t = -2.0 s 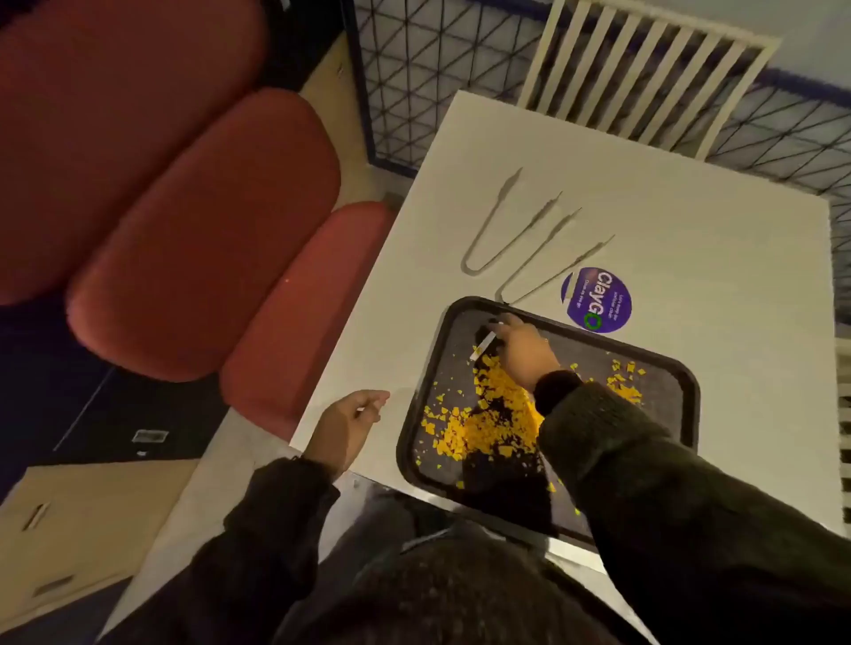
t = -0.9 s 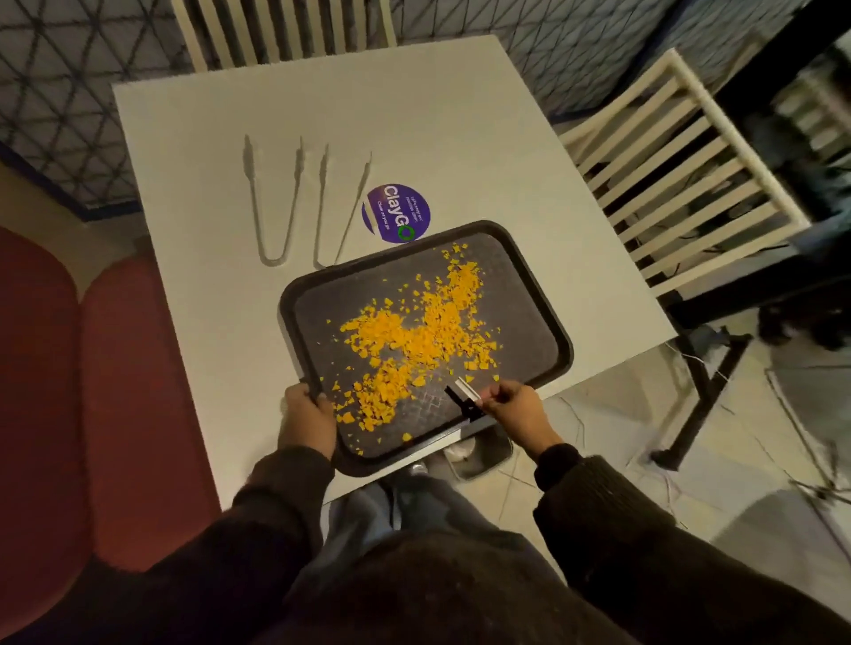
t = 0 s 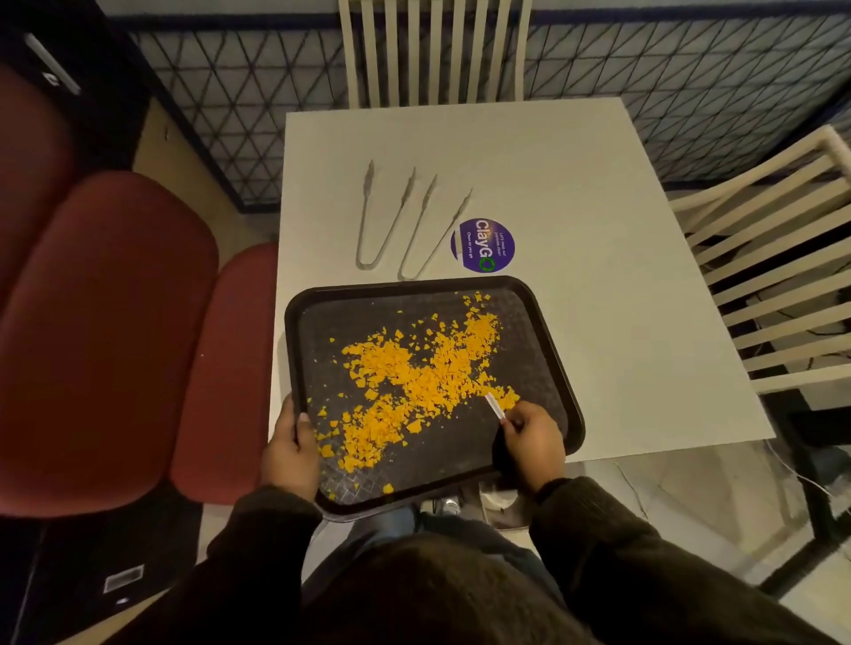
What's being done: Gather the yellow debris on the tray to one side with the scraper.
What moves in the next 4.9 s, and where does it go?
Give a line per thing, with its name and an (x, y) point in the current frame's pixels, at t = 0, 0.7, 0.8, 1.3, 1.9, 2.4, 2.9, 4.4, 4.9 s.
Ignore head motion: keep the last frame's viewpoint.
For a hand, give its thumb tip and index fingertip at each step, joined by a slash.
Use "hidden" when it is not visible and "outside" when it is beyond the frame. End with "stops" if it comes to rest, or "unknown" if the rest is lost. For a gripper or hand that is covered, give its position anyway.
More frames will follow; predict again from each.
small white scraper: (497, 410) (486, 393) (501, 382) (499, 445) (468, 453) (449, 404) (450, 435) (472, 388) (468, 324)
right hand: (506, 422)/(506, 428) (498, 405)/(493, 408) (510, 396)/(506, 398) (520, 453)/(514, 455) (490, 451)/(484, 450) (464, 418)/(460, 417) (468, 442)/(465, 442) (486, 401)/(483, 403) (479, 334)/(476, 336)

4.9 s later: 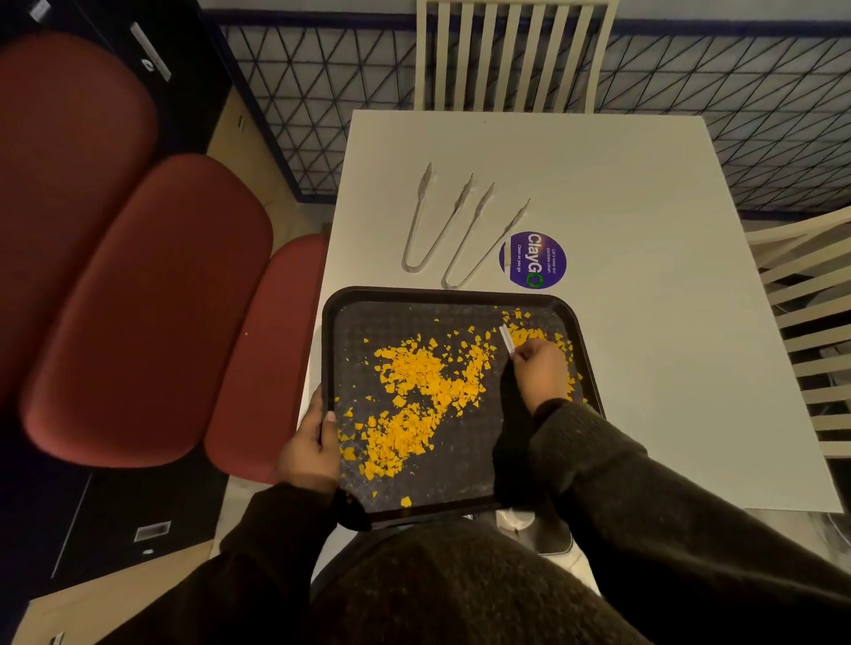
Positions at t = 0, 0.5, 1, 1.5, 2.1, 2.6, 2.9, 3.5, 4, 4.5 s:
small white scraper: (508, 340) (492, 362) (517, 318) (497, 324) (477, 430) (490, 379) (474, 416) (492, 358) (480, 360) (498, 358)
left hand: (329, 414)/(319, 386) (330, 410)/(317, 381) (330, 410)/(319, 384) (330, 411)/(320, 383) (328, 403)/(320, 375) stops
right hand: (518, 353)/(514, 353) (502, 378)/(500, 377) (522, 329)/(522, 331) (505, 337)/(501, 337) (497, 437)/(491, 435) (505, 392)/(499, 394) (492, 422)/(489, 426) (505, 372)/(500, 374) (494, 373)/(488, 372) (509, 370)/(503, 373)

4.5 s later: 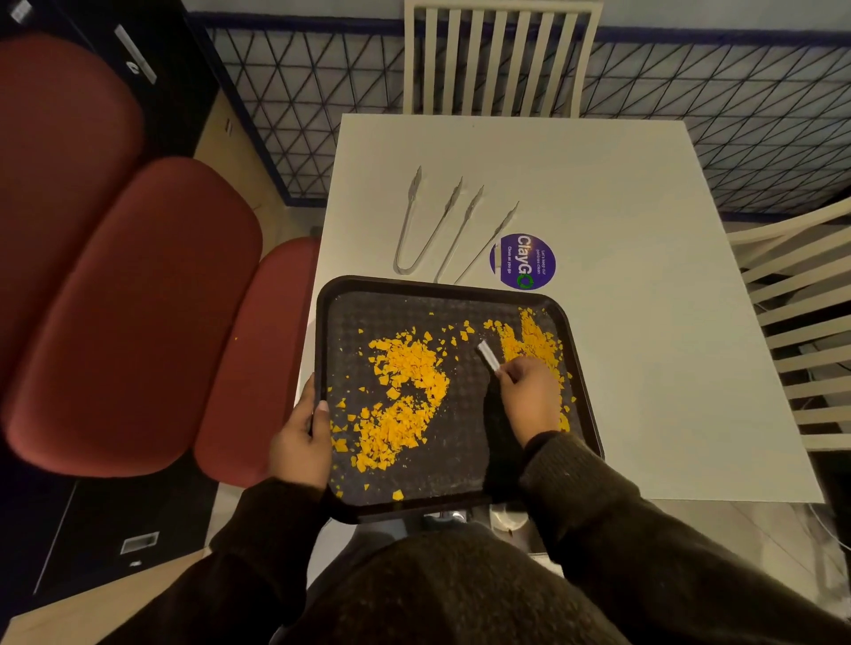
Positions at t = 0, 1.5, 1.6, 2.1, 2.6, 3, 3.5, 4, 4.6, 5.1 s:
small white scraper: (491, 358) (477, 327) (469, 331) (465, 335) (451, 368) (481, 335) (489, 323) (457, 388) (478, 381) (424, 427)
right hand: (502, 370)/(496, 373) (486, 340)/(484, 339) (478, 345)/(476, 344) (473, 348)/(470, 347) (464, 384)/(462, 385) (490, 351)/(488, 350) (497, 334)/(493, 339) (471, 400)/(468, 399) (492, 392)/(489, 388) (444, 429)/(438, 425)

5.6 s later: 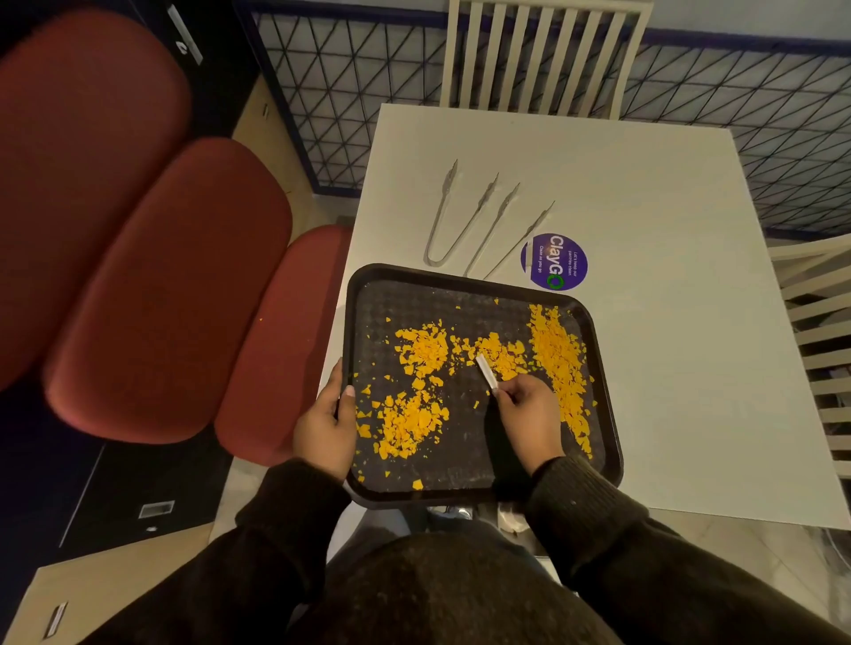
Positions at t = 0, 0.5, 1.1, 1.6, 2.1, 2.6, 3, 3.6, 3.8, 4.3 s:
small white scraper: (487, 372) (479, 399) (443, 430) (487, 360) (451, 357) (487, 355) (470, 329) (484, 400) (480, 423) (522, 367)
yellow debris: (492, 363) (494, 362) (493, 356) (496, 357) (493, 354) (509, 356) (515, 353) (526, 362) (527, 363) (529, 354)
right hand: (499, 390)/(495, 392) (494, 417)/(491, 420) (460, 442)/(459, 441) (497, 378)/(495, 374) (462, 374)/(459, 370) (496, 374)/(493, 364) (474, 346)/(470, 335) (500, 419)/(491, 408) (501, 437)/(491, 429) (539, 384)/(531, 374)

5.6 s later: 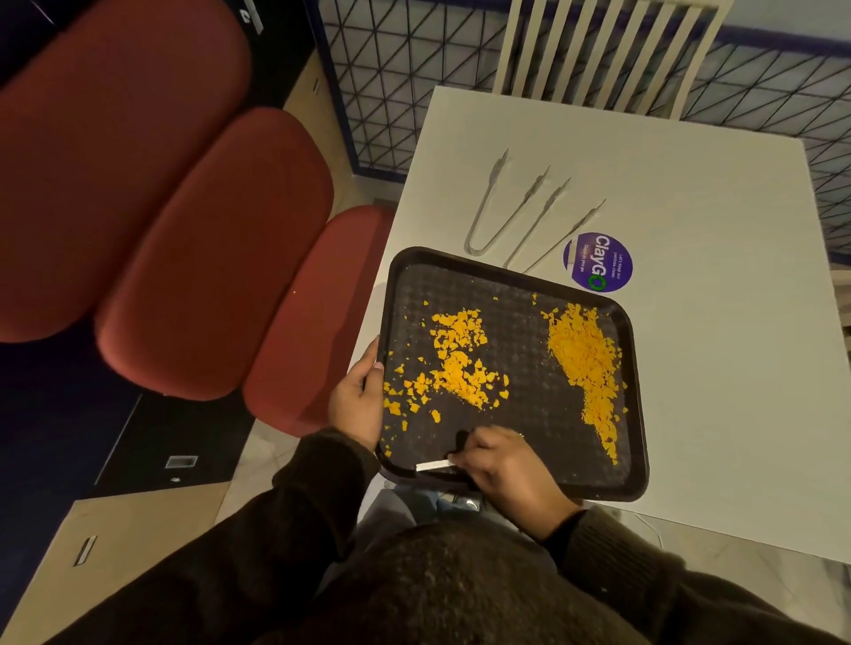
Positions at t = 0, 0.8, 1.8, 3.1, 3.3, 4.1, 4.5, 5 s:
small white scraper: (436, 465) (418, 443) (475, 427) (434, 343) (428, 369) (481, 354) (413, 335) (506, 336)
yellow debris: (561, 355) (561, 354) (566, 354) (564, 353) (563, 352) (566, 353) (569, 353) (580, 353)
right hand: (456, 465)/(450, 464) (437, 449)/(431, 444) (492, 437)/(488, 435) (444, 357)/(439, 356) (441, 384)/(435, 366) (492, 371)/(486, 354) (424, 353)/(416, 337) (509, 351)/(511, 332)

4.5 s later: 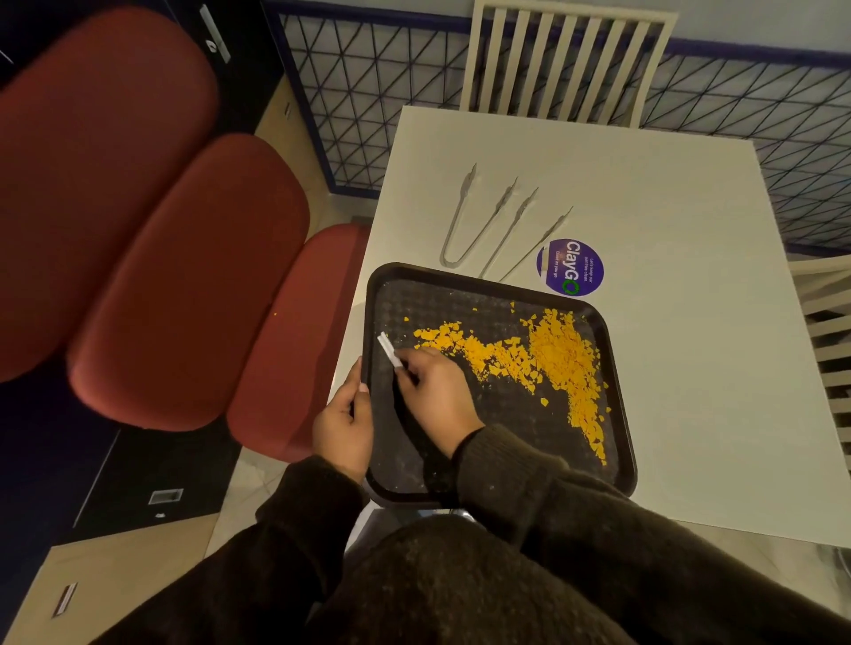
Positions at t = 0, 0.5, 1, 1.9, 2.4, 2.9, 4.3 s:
small white scraper: (391, 351) (484, 345) (392, 327) (432, 394) (515, 362) (525, 422) (522, 319)
yellow debris: (544, 359) (556, 358) (549, 358) (556, 358) (559, 355) (557, 359) (566, 359)
left hand: (361, 387)/(366, 358) (360, 388)/(361, 361) (363, 386)/(364, 358) (360, 383)/(360, 355) (357, 386)/(358, 359) (354, 384)/(355, 358) (351, 396)/(349, 369)
right hand: (403, 368)/(394, 352) (487, 360)/(488, 341) (401, 346)/(394, 324) (449, 415)/(435, 389) (529, 374)/(521, 354) (540, 430)/(531, 426) (524, 331)/(523, 330)

